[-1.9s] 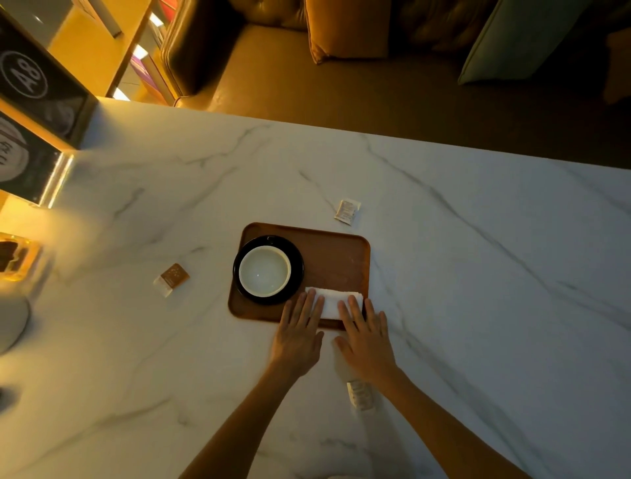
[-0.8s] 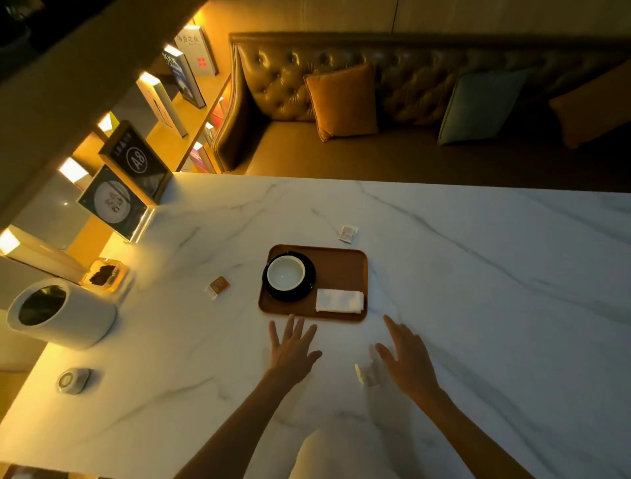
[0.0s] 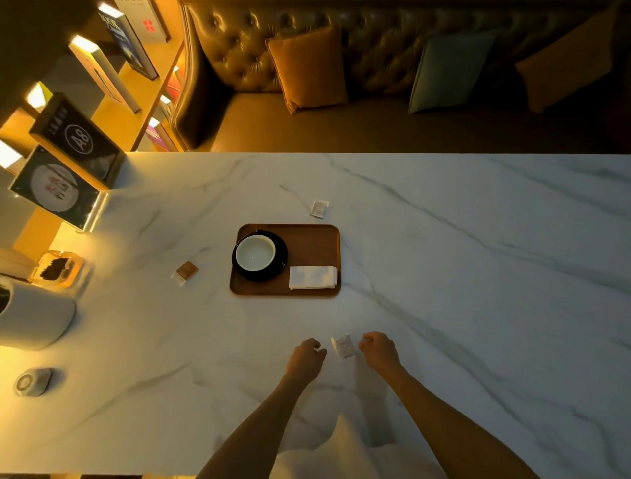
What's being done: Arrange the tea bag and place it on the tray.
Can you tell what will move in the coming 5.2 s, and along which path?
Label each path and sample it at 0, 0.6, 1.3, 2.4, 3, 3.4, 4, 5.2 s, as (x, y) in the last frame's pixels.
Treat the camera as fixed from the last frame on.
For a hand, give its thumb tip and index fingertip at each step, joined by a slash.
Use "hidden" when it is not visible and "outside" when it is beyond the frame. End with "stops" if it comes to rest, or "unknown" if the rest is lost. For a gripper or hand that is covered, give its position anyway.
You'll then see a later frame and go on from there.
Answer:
tea bag packet: (342, 346) (337, 351) (304, 371) (138, 291) (140, 291) (167, 265) (272, 241) (290, 233)
tea bag packet: (184, 272) (184, 272) (184, 272) (184, 272) (185, 277) (175, 252) (271, 236) (289, 229)
left hand: (325, 350)/(318, 346) (331, 346)/(330, 349) (297, 363)/(290, 349) (129, 284)/(135, 279) (129, 279)/(136, 275) (153, 251)/(165, 248) (273, 239)/(279, 237) (287, 220)/(290, 219)
right hand: (364, 345)/(363, 348) (341, 348)/(342, 343) (310, 361)/(305, 351) (170, 270)/(175, 268) (182, 274)/(190, 272) (171, 250)/(180, 244) (274, 247)/(284, 242) (317, 204)/(328, 205)

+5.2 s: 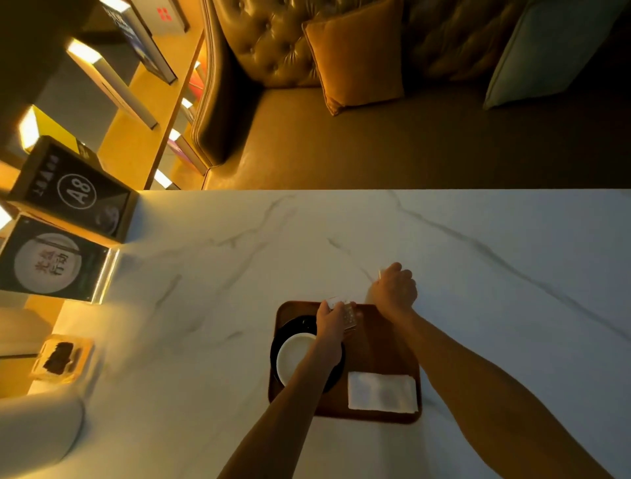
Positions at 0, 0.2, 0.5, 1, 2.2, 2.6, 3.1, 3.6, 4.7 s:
tea bag packet: (345, 316) (349, 316) (356, 336) (404, 433) (546, 469) (528, 353) (490, 290) (486, 287) (486, 297)
tea bag packet: (345, 316) (349, 315) (354, 333) hidden hidden hidden hidden hidden hidden
tea bag packet: (381, 277) (383, 276) (389, 305) (408, 416) (536, 456) (522, 350) (487, 290) (484, 288) (484, 297)
left hand: (343, 307)/(346, 303) (348, 305)/(353, 300) (357, 319)/(358, 320) (414, 431)/(415, 402) (556, 468)/(543, 449) (510, 342)/(506, 331) (469, 293)/(475, 286) (491, 294)/(476, 274) (468, 295)/(469, 293)
right hand: (382, 276)/(396, 275) (380, 276)/(389, 284) (400, 315)/(383, 309) (432, 451)/(419, 428) (552, 469)/(549, 448) (526, 359)/(527, 338) (495, 294)/(501, 274) (477, 297)/(492, 279) (495, 302)/(490, 294)

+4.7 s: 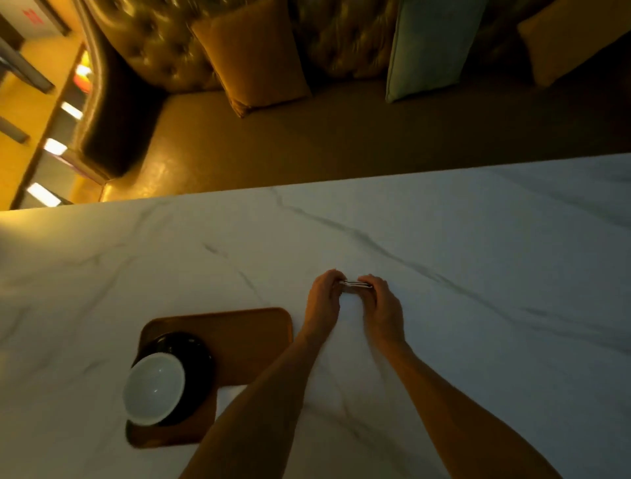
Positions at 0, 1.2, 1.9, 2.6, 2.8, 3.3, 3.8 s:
white folded napkin: (230, 398) (230, 398) (230, 398) (230, 398) (230, 398) (230, 398) (243, 415)
tea bag packet: (355, 285) (233, 409) (246, 348) stops
tea bag packet: (355, 285) (233, 409) (246, 348) stops
left hand: (340, 286)/(343, 283) (225, 410)/(216, 403) (238, 355)/(233, 351) (237, 350)/(233, 349) (236, 351)/(234, 352) (225, 361)/(228, 370) (220, 415)/(220, 404)
right hand: (365, 289)/(362, 282) (257, 402)/(257, 396) (261, 332)/(262, 330) (270, 341)/(274, 333) (271, 344)/(274, 335) (276, 357)/(279, 351) (278, 400)/(289, 389)

